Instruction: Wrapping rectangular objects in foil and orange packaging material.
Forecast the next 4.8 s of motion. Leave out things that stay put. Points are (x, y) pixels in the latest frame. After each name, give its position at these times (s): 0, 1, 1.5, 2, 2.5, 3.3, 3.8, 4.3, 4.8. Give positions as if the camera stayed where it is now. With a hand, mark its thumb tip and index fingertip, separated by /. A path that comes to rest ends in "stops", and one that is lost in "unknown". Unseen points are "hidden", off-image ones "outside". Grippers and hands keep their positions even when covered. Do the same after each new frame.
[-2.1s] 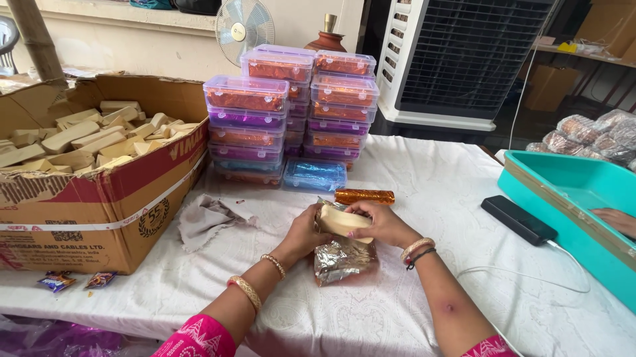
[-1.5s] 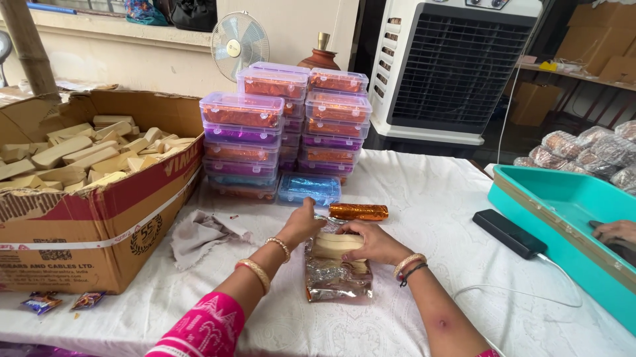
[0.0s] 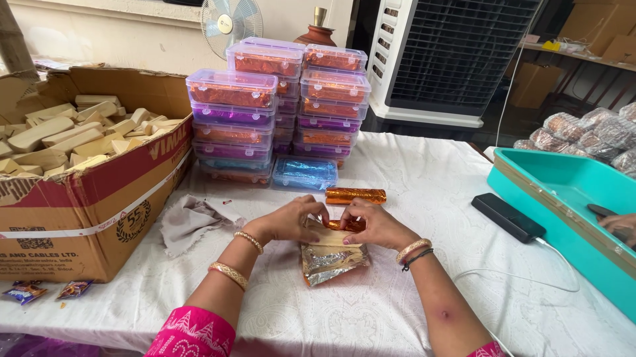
stack of pale wooden blocks: (332, 241) (339, 236) (336, 234) (339, 236) (344, 236) hidden hidden hidden hidden
orange and silver foil sheet: (334, 252) (334, 242) (332, 240) (333, 242) (338, 232) (338, 220) (341, 222) (340, 221) (349, 224)
left hand: (317, 238)/(323, 224) (320, 236)/(318, 218) (316, 230)/(310, 217) (327, 234)/(327, 225) (341, 277)/(336, 253) (339, 198)/(335, 195) (337, 204)/(330, 198) (328, 202)/(321, 198) (347, 227)/(341, 216)
right hand: (342, 245)/(346, 230) (347, 238)/(354, 227) (350, 239)/(356, 226) (350, 238)/(358, 228) (350, 238)/(356, 228) (349, 216)/(358, 222) (350, 217)/(355, 212) (354, 210)/(357, 202) (354, 212)/(353, 204)

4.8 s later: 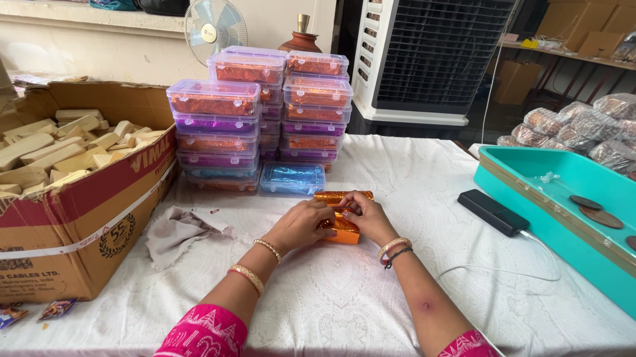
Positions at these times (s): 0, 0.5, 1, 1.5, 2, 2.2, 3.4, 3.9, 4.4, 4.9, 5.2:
orange and silver foil sheet: (338, 228) (335, 227) (332, 228) (330, 228) (330, 229) (331, 229) (350, 213) stops
left hand: (335, 232)/(328, 221) (331, 236)/(329, 216) (319, 241)/(326, 216) (315, 243)/(324, 217) (316, 243)/(319, 217) (317, 242)/(320, 217) (340, 225)/(330, 193) (340, 226)/(326, 190) (339, 224)/(332, 192) (340, 223)/(333, 193) (340, 226)/(333, 199)
right hand: (342, 216)/(341, 208) (346, 213)/(341, 211) (348, 216)/(339, 217) (348, 217)/(338, 217) (361, 213)/(355, 218) (348, 215)/(346, 208) (363, 224)/(367, 206) (364, 224)/(370, 201) (363, 220)/(373, 199) (360, 217)/(366, 199) (358, 219)/(366, 205)

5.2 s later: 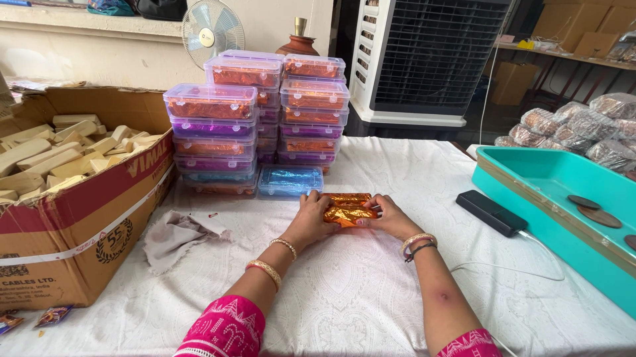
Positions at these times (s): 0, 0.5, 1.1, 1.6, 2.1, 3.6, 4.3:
orange and silver foil sheet: (350, 215) (350, 218) (343, 221) (349, 227) (352, 228) (348, 229) (345, 223)
left hand: (338, 229)/(331, 202) (337, 237)/(338, 208) (339, 236)/(336, 212) (337, 236)/(335, 206) (341, 236)/(336, 213) (337, 237)/(338, 212) (332, 237)/(331, 219)
right hand: (356, 221)/(364, 207) (357, 232)/(355, 210) (362, 231)/(367, 225) (362, 217)/(367, 217) (359, 216)/(362, 201) (370, 193)/(379, 190) (357, 241)/(351, 211)

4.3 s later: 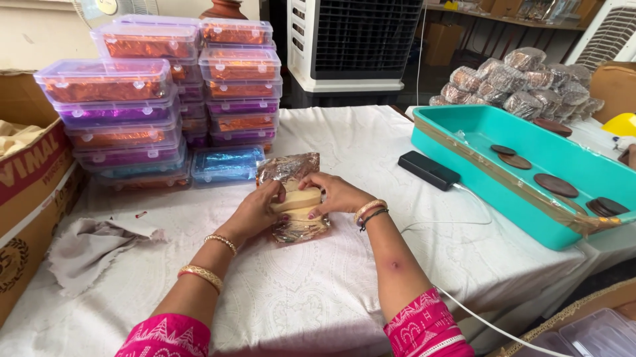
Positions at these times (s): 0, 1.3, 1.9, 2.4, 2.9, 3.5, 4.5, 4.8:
stack of pale wooden blocks: (297, 201) (294, 201) (298, 202) (301, 204) (306, 213) (305, 215) hidden hidden
orange and silver foil sheet: (295, 201) (295, 201) (299, 203) (302, 212) (306, 212) (304, 215) stops
left hand: (283, 217)/(280, 199) (282, 208)/(274, 192) (282, 180)/(278, 153) (292, 198)/(295, 192) (291, 210)/(297, 202) (296, 211)/(287, 208) (289, 215)/(283, 196) (282, 216)/(277, 200)
right hand: (309, 219)/(300, 189) (308, 208)/(302, 189) (312, 209)/(304, 191) (310, 213)/(308, 190) (316, 207)/(321, 175) (318, 211)/(323, 203) (309, 213)/(307, 197) (310, 214)/(308, 197)

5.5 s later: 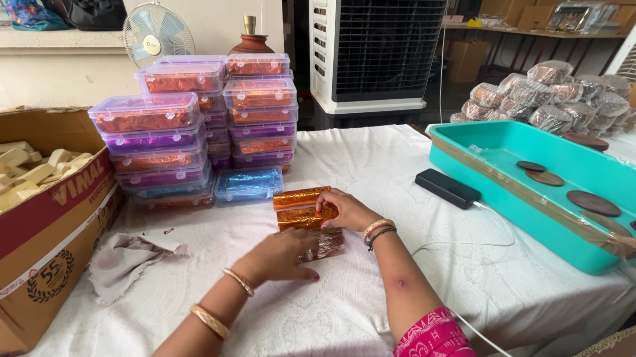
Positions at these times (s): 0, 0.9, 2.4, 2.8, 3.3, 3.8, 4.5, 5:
left hand: (317, 275)/(315, 252) (317, 240)/(310, 237) (310, 209)/(308, 208) (306, 205)/(303, 202) (304, 219)/(305, 215) (305, 228)/(297, 213) (295, 232)/(291, 214) (295, 232)/(292, 213)

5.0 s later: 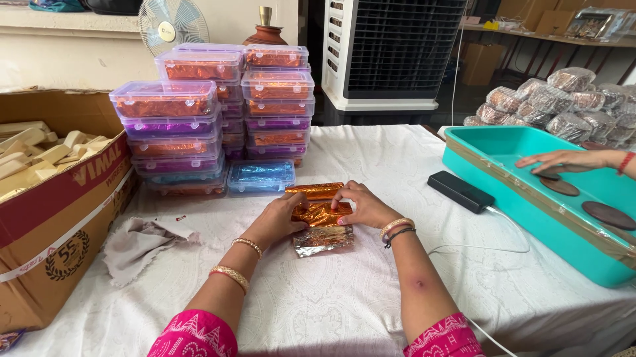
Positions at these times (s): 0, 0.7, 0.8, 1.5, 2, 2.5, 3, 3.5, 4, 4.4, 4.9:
left hand: (307, 227)/(304, 209) (314, 226)/(316, 211) (311, 226)/(315, 210) (308, 228)/(313, 208) (308, 229)/(314, 208) (308, 229)/(313, 208) (310, 229)/(314, 208) (310, 226)/(313, 208) (304, 221)/(309, 210) (320, 219)/(306, 206) (309, 207)/(300, 201)
right hand: (338, 226)/(336, 210) (338, 228)/(338, 212) (339, 228)/(337, 212) (335, 255)/(331, 242) (331, 259)/(331, 245) (336, 253)/(333, 242) (333, 225)/(330, 218) (326, 213)/(330, 209) (325, 206)/(331, 204) stops

